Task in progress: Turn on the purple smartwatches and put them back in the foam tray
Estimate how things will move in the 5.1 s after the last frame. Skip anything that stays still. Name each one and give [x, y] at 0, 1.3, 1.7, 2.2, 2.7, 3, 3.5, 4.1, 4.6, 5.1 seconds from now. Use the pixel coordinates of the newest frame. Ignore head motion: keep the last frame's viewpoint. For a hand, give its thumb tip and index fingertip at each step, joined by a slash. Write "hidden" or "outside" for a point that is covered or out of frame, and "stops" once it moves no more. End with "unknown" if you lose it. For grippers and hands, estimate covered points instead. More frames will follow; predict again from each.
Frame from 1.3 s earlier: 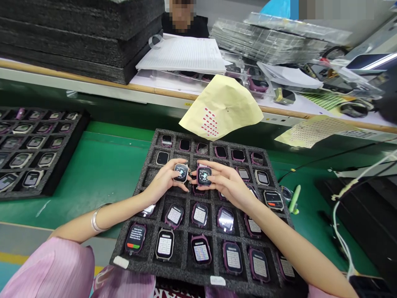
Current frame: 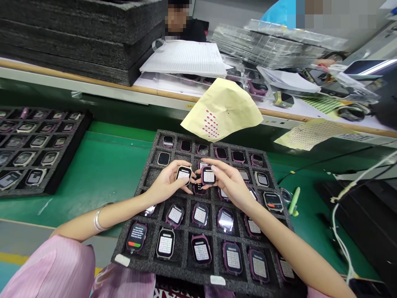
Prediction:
cream-cased smartwatch: [184, 175] [186, 161] stops
purple smartwatch: [208, 175] [205, 167] [205, 167] hidden hidden hidden hidden hidden hidden hidden
cream-cased smartwatch: [164, 158] [166, 156] [168, 158] [177, 162] [176, 163] [177, 164] [176, 165] [175, 161] stops
purple smartwatch: [169, 141] [165, 138] [194, 152] [199, 159] [199, 160] [199, 163] [198, 163] [200, 161] [199, 163] [201, 165]
left hand: [192, 177]/[192, 166] [171, 157]/[165, 159] [175, 150]/[178, 150] [182, 166]/[184, 152] [185, 169]/[185, 150] [185, 169]/[184, 151] [181, 171]/[187, 155] [182, 167]/[184, 151] [180, 169]/[184, 154] [180, 169]/[185, 156]
right hand: [211, 168]/[203, 160] [161, 140]/[163, 140] [189, 148]/[187, 144] [203, 156]/[192, 149] [202, 164]/[194, 154] [202, 164]/[192, 155] [201, 167]/[193, 158] [201, 164]/[194, 155] [201, 167]/[192, 158] [202, 169]/[193, 160]

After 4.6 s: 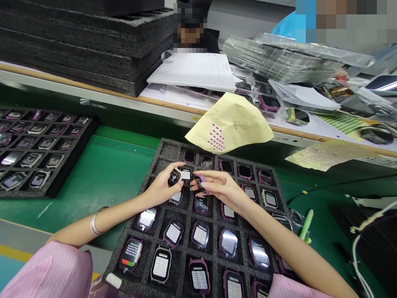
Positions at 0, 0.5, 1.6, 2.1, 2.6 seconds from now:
purple smartwatch: [200, 183] [201, 186] [198, 185] [197, 190] [196, 185]
right hand: [202, 184]/[194, 173] [203, 187]/[194, 176] [201, 193]/[196, 166] [196, 203]/[190, 173] [198, 194]/[191, 176]

